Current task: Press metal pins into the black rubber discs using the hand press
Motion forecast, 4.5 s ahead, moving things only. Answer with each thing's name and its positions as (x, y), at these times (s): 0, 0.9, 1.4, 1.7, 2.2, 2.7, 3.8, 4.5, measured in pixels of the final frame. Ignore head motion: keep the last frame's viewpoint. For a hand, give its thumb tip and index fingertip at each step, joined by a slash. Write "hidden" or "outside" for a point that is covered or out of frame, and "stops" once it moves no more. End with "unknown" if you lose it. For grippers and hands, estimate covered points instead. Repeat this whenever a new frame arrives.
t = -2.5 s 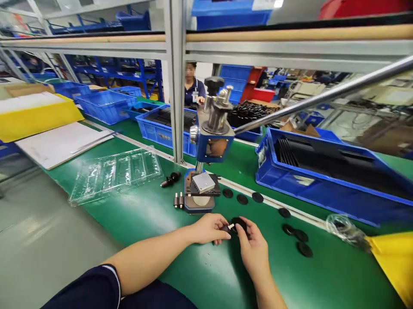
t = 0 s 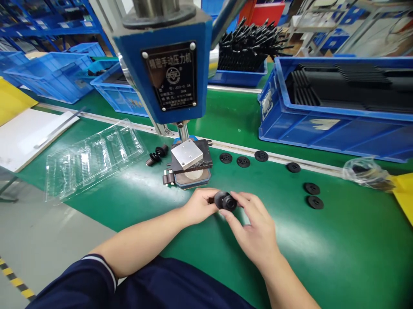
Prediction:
metal pin with dark body and white tip: (214, 200) (221, 205) (219, 205) (217, 203) (219, 206) (218, 205) (219, 205) (214, 206)
black rubber disc: (221, 200) (223, 203) (222, 204) (220, 202) (222, 205) (221, 204) (222, 204) (225, 209)
black rubber disc: (229, 203) (227, 206) (225, 207) (224, 204) (226, 210) (225, 207) (226, 208) (234, 213)
left hand: (226, 207)/(230, 201) (228, 208)/(232, 202) (227, 206)/(232, 206) (226, 205)/(230, 206) (228, 208)/(233, 205) (226, 206)/(234, 207) (226, 208)/(233, 209) (227, 215)/(218, 203)
right hand: (227, 210)/(232, 193) (223, 213)/(230, 198) (221, 212)/(227, 199) (222, 211)/(225, 198) (221, 215)/(227, 203) (220, 213)/(226, 199) (220, 212)/(226, 200) (249, 193)/(237, 200)

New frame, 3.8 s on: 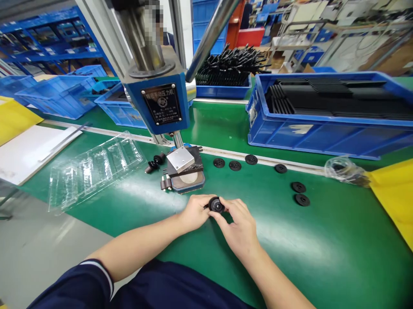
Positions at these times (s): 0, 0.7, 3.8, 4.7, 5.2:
metal pin with dark body and white tip: (212, 205) (205, 203) (167, 147) hidden hidden
black rubber disc: (215, 203) (215, 205) (171, 142) hidden hidden
black rubber disc: (217, 206) (222, 206) (172, 137) hidden hidden
press lever with red knob: (211, 36) (211, 36) hidden (246, 140) (247, 146)
left hand: (219, 208)/(225, 208) (216, 210)/(209, 201) (181, 150)/(182, 147) stops
right hand: (213, 212)/(217, 200) (238, 192)/(229, 200) unknown

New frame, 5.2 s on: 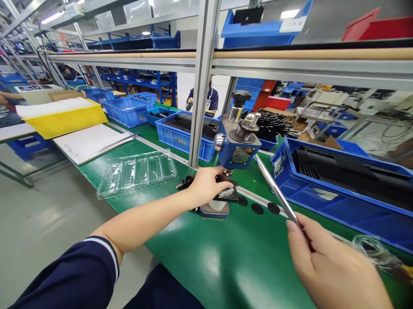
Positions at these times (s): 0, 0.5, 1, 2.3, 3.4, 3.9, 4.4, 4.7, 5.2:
metal pin with dark body and white tip: hidden hidden hidden (217, 198) (249, 264) hidden hidden hidden hidden
black rubber disc: hidden hidden hidden (222, 206) (261, 270) hidden hidden hidden hidden
black rubber disc: hidden hidden hidden (227, 211) (271, 274) hidden hidden hidden hidden
press lever with red knob: (280, 197) (279, 198) (271, 197) (350, 176) (257, 140) stops
black disc and pin assembly: (182, 185) (182, 185) (182, 185) (182, 185) (182, 185) (186, 186) (177, 191) (206, 238) (236, 238)
left hand: (232, 184)/(227, 181) (232, 184)/(227, 180) (232, 185)/(226, 181) (231, 205)/(228, 202) (243, 262)/(249, 264) (190, 189)/(186, 180) (185, 191)/(183, 188) (211, 253)/(214, 235) (242, 257)/(241, 234)
right hand: (290, 225)/(289, 215) (284, 224)/(284, 215) (284, 225)/(281, 216) (400, 289)/outside (259, 279)/(261, 254) unknown

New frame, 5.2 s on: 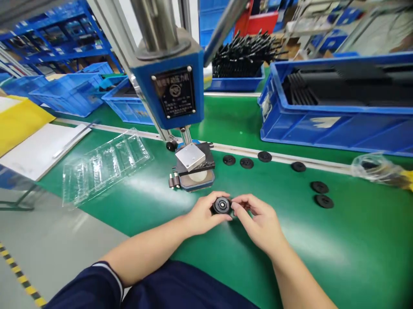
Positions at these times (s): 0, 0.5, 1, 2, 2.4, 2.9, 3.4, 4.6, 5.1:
black disc and pin assembly: (221, 206) (220, 205) (218, 206) (218, 207) (221, 207) (220, 207) (224, 205) (231, 211) (232, 211)
left hand: (232, 222)/(229, 198) (231, 220)/(228, 197) (229, 219)/(226, 197) (229, 223)/(224, 197) (232, 229)/(227, 197) (234, 228)/(230, 199) (229, 226)/(228, 193) (232, 235)/(230, 200) (231, 230)/(231, 201)
right hand: (234, 206)/(232, 206) (231, 208)/(230, 206) (229, 211)/(228, 203) (226, 216)/(227, 204) (227, 214)/(227, 203) (227, 213)/(227, 203) (233, 211)/(231, 202) (236, 209)/(233, 202) (237, 211)/(234, 202)

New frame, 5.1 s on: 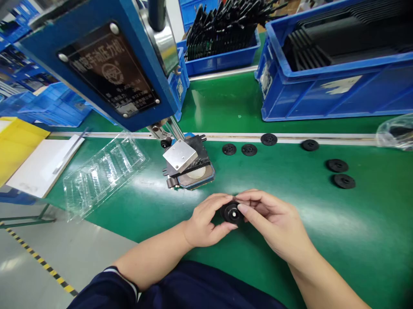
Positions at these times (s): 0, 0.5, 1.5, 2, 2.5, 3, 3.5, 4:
black disc and pin assembly: (166, 142) (166, 142) (166, 142) (166, 142) (160, 151) (177, 236) (218, 263) (223, 265)
left hand: (237, 229)/(232, 198) (237, 227)/(234, 198) (241, 227)/(240, 200) (156, 170)/(159, 160) (162, 154)/(160, 149) (182, 246)/(186, 222) (228, 292)/(229, 255) (232, 294)/(233, 256)

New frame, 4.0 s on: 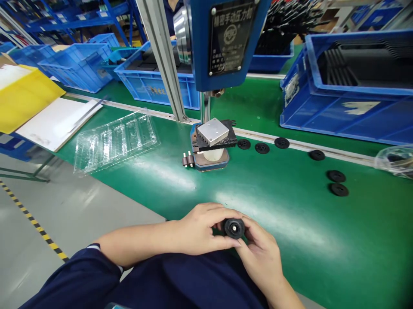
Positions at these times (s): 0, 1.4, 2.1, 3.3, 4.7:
black disc and pin assembly: (233, 228) (226, 224) (226, 223) (223, 215) hidden
left hand: (241, 246)/(245, 221) (230, 231)/(234, 222) (231, 231)/(234, 222) (230, 227)/(232, 211) (197, 159)/(190, 158)
right hand: (233, 233)/(230, 216) (237, 226)/(236, 229) (238, 225)/(236, 229) (235, 215)/(233, 218) unknown

